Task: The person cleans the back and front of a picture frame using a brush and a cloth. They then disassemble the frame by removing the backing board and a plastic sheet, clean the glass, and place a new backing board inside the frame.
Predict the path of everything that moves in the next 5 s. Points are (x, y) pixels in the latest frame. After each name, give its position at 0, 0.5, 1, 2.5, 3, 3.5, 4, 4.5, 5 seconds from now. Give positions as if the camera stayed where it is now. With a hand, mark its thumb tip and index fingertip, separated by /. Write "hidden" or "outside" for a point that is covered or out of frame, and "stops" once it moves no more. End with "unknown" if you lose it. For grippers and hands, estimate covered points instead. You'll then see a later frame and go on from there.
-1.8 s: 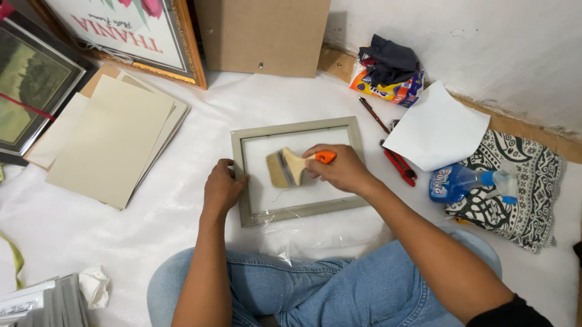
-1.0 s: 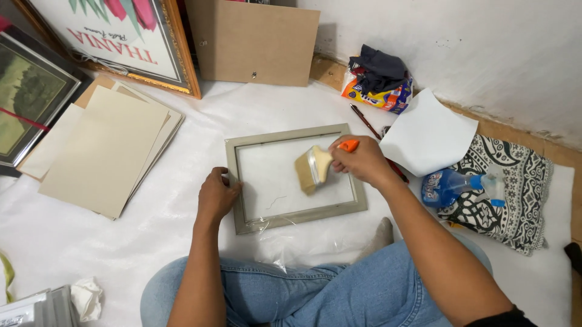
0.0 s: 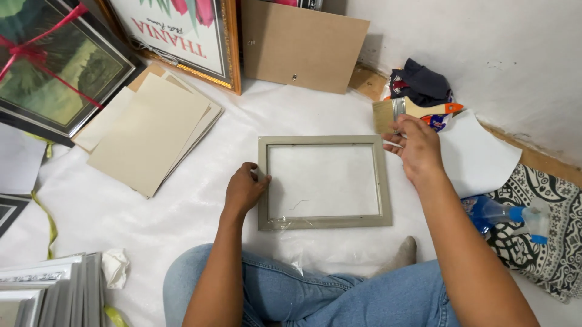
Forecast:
cream backing board: (150, 134) (145, 133) (141, 139) (325, 179) stops
clear plastic sheet: (323, 253) (323, 253) (323, 253) (323, 253) (323, 253) (323, 253) (323, 253) (325, 255) (327, 196)
left hand: (267, 179)/(252, 169) (180, 176)/(157, 157) (165, 168)/(162, 164) (305, 208)/(308, 207) (270, 185)/(239, 166) (274, 200)/(244, 162) (276, 202)/(245, 163) (292, 287)/(295, 258) (288, 176)/(287, 173)
right hand: (404, 120)/(404, 117) (354, 148)/(349, 143) (360, 144)/(355, 141) (370, 177)/(384, 165) (375, 181)/(388, 179) (370, 187)/(386, 176) (368, 188)/(387, 176) (369, 164)/(385, 154) (380, 165)/(382, 157)

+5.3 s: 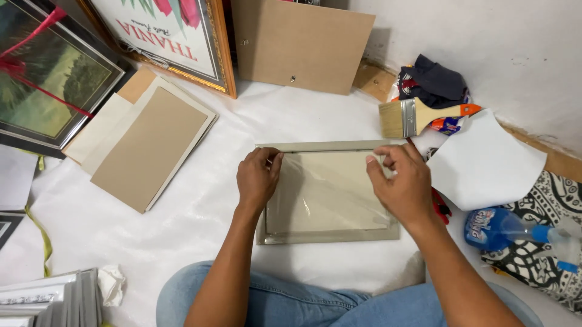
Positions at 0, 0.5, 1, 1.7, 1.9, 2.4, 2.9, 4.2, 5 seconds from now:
left hand: (279, 157)/(277, 157) (275, 159)/(273, 160) (331, 205)/(316, 177) (331, 204)/(306, 171) (330, 207)/(306, 170) (329, 228)/(305, 171) (291, 227)/(290, 173) (287, 231)/(287, 170) (299, 196)/(281, 164)
right hand: (368, 162)/(373, 156) (313, 232)/(312, 218) (338, 196)/(341, 172) (343, 203)/(348, 175) (345, 212)/(347, 175) (363, 223)/(348, 177) (370, 222)/(348, 176) (369, 222)/(349, 174) (356, 216)/(349, 175)

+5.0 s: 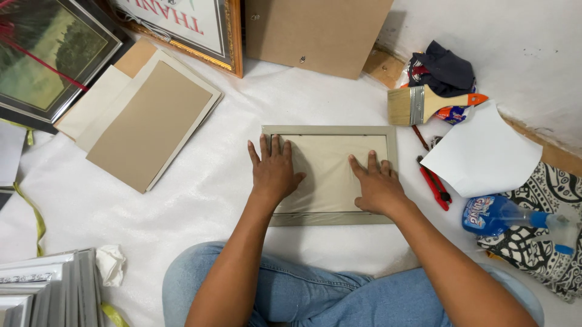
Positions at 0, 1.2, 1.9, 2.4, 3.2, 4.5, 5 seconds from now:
paintbrush with orange-tipped wooden handle: (431, 104) (431, 104) (437, 101) (337, 128) (320, 196) (349, 176) (424, 141)
left hand: (303, 178)/(286, 144) (279, 166)/(255, 160) (285, 165)/(259, 159) (283, 162)/(259, 162) (282, 157)/(257, 158) stops
right hand: (360, 200)/(354, 159) (382, 166)/(401, 152) (434, 104)/(437, 110) (327, 132)/(334, 120) (318, 210)/(317, 175) (346, 187)/(336, 156) (410, 145)/(415, 124)

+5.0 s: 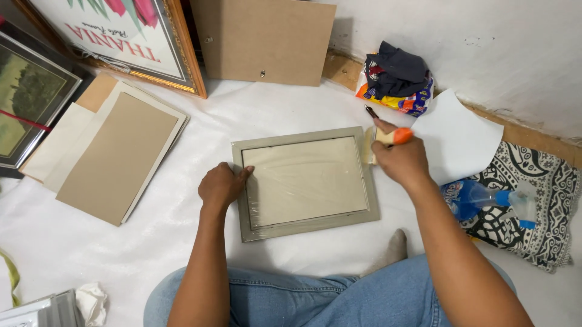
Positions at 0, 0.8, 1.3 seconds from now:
paintbrush with orange-tipped wooden handle: (382, 141) (343, 184) (305, 189)
right hand: (372, 146)/(374, 125) (334, 190)/(333, 179) (301, 199)/(290, 171)

